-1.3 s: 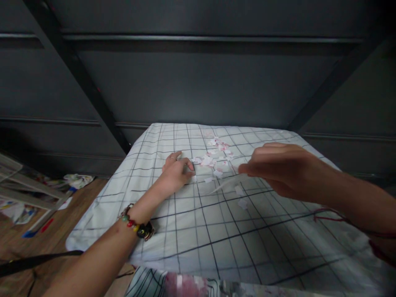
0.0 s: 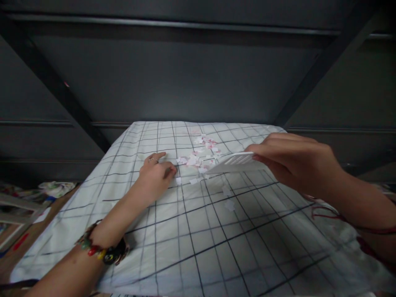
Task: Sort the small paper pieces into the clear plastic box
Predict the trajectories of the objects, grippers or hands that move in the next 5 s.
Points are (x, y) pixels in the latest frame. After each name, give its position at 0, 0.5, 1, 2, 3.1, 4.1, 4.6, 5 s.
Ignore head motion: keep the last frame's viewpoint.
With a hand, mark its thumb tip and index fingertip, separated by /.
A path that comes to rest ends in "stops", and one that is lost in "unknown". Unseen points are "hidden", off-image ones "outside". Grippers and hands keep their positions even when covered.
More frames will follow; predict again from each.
white slotted plastic scraper: (230, 164) (227, 179) (251, 181) (268, 185) outside (226, 182) (217, 185) (247, 180)
small clump of white paper pieces: (230, 204) (230, 204) (230, 204) (230, 204) outside hidden hidden hidden
left hand: (170, 170)/(174, 173) (170, 170)/(172, 171) (178, 173)/(181, 174) (196, 189)/(200, 188) (206, 230)/(210, 199) (191, 211)/(185, 162) (187, 212)/(182, 162) (197, 228)/(198, 168)
right hand: (255, 155)/(246, 163) (259, 167)/(242, 177) (289, 174)/(275, 185) (306, 182)/(290, 189) unknown

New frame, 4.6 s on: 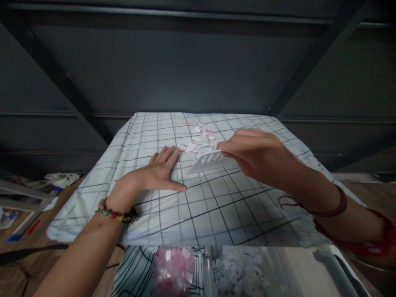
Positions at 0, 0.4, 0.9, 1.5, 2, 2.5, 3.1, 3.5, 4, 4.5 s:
white slotted plastic scraper: (209, 163) (235, 159) (230, 184) (187, 273) (217, 156) (196, 155) (230, 160) (220, 204) (181, 269) (198, 263)
left hand: (185, 190)/(181, 149) (194, 202)/(195, 153) (171, 224)/(174, 168) (158, 234)/(154, 178) (170, 196)/(158, 159) (180, 181)/(171, 145) (188, 191)/(185, 148) (171, 216)/(170, 167) (152, 239)/(152, 183) (157, 241)/(155, 184)
right hand: (231, 149)/(221, 159) (259, 152)/(254, 162) (253, 178)/(244, 186) (229, 268)/(208, 273) (236, 147)/(225, 150) (209, 141)/(199, 150) (249, 146)/(235, 155) (243, 196)/(225, 205) (241, 255)/(203, 254) (261, 251)/(224, 249)

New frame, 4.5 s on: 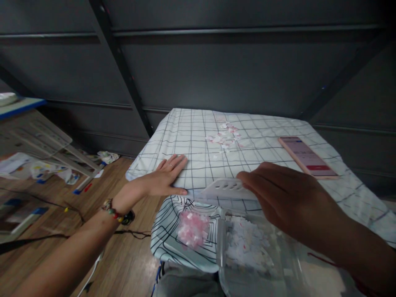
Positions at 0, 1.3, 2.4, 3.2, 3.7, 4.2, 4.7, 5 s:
white slotted plastic scraper: (224, 190) (240, 139) (252, 148) (278, 161) (215, 186) (265, 153) (265, 137) (259, 136)
left hand: (188, 195)/(187, 160) (218, 164)/(216, 136) (224, 166)/(228, 164) (207, 167)/(212, 143) (179, 184)/(181, 159) (198, 177)/(195, 156) (218, 169)/(212, 145) (219, 169)/(211, 146)
right hand: (264, 184)/(240, 185) (263, 131)/(250, 137) (278, 139)/(266, 147) (302, 160)/(287, 165) (243, 185)/(228, 195) (287, 147)/(277, 154) (281, 132)/(272, 137) (274, 132)/(266, 136)

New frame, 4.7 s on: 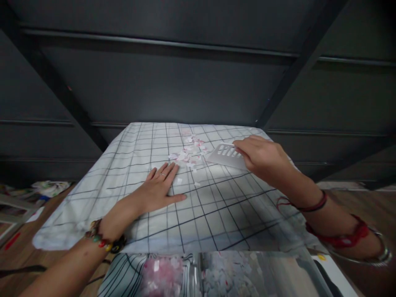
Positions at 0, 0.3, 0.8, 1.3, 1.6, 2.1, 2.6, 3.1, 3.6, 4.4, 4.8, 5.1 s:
white slotted plastic scraper: (228, 155) (222, 155) (227, 160) (230, 159) (227, 170) (229, 194) (215, 229) (196, 205) (200, 177) (212, 173) (207, 182) (221, 180)
small white paper piece: (179, 181) (179, 181) (179, 181) (179, 181) (179, 181) (179, 181) (179, 181) (179, 181) (179, 181) (179, 181) (190, 193) (193, 197)
left hand: (186, 196)/(178, 166) (187, 196)/(177, 167) (187, 196)/(177, 167) (186, 196)/(179, 164) (185, 199)/(178, 165) (173, 220)/(168, 178) (152, 234)/(146, 186) (147, 240)/(144, 189) (177, 209)/(165, 174) (184, 203)/(170, 172) (179, 210)/(166, 175) (180, 210)/(166, 175)
right hand: (241, 150)/(235, 154) (235, 150)/(228, 153) (240, 152)/(232, 156) (240, 149)/(231, 152) (246, 162)/(236, 168) (256, 180)/(248, 187) (243, 227)/(227, 227) (217, 197)/(210, 201) (212, 164)/(204, 170) (227, 163)/(221, 169) (220, 169)/(211, 176) (242, 167)/(233, 175)

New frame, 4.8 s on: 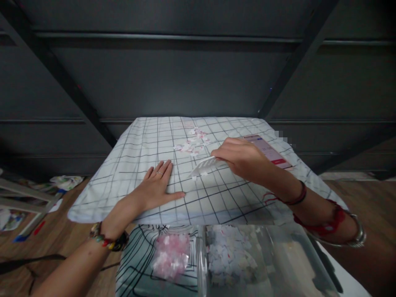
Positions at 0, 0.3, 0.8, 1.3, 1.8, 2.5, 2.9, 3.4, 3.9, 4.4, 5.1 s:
white slotted plastic scraper: (209, 166) (221, 163) (217, 174) (221, 182) (216, 212) (217, 168) (219, 174) (235, 204) (236, 154) (208, 142) (207, 147)
small white paper piece: (194, 177) (196, 181) (196, 181) (196, 184) (195, 184) (195, 184) (200, 193) (213, 216) hidden hidden hidden
left hand: (185, 193)/(172, 164) (185, 193)/(172, 164) (184, 194)/(171, 164) (181, 196)/(168, 166) (168, 206)/(153, 175) (175, 196)/(162, 171) unknown
right hand: (220, 153)/(212, 161) (239, 151)/(231, 158) (235, 160)/(228, 170) (247, 174)/(237, 181) (253, 212)/(232, 210) (232, 161)/(225, 164) (234, 154)/(225, 161) (257, 190)/(243, 194) (250, 145)/(241, 150) (224, 134)/(210, 134) (225, 139)/(212, 142)

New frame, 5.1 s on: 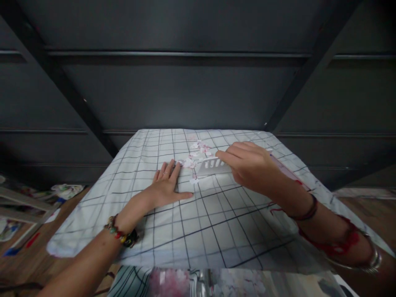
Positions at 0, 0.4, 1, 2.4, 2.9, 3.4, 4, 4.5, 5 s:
white slotted plastic scraper: (212, 167) (214, 164) (215, 183) (220, 162) (210, 161) (210, 161) (212, 160) (213, 162) (210, 165)
left hand: (193, 195)/(180, 163) (192, 195)/(181, 166) (190, 209)/(178, 175) (195, 176)/(175, 150) (195, 172)/(180, 145) (193, 171)/(181, 146) (190, 169)/(179, 146) (186, 163)/(177, 147) (183, 162)/(177, 148)
right hand: (233, 160)/(218, 162) (233, 157)/(216, 156) (239, 172)/(228, 181) (240, 151)/(226, 152) (224, 153)/(211, 153) (229, 154)/(214, 151) (234, 156)/(217, 151) (234, 158)/(219, 154) (229, 160)/(213, 159)

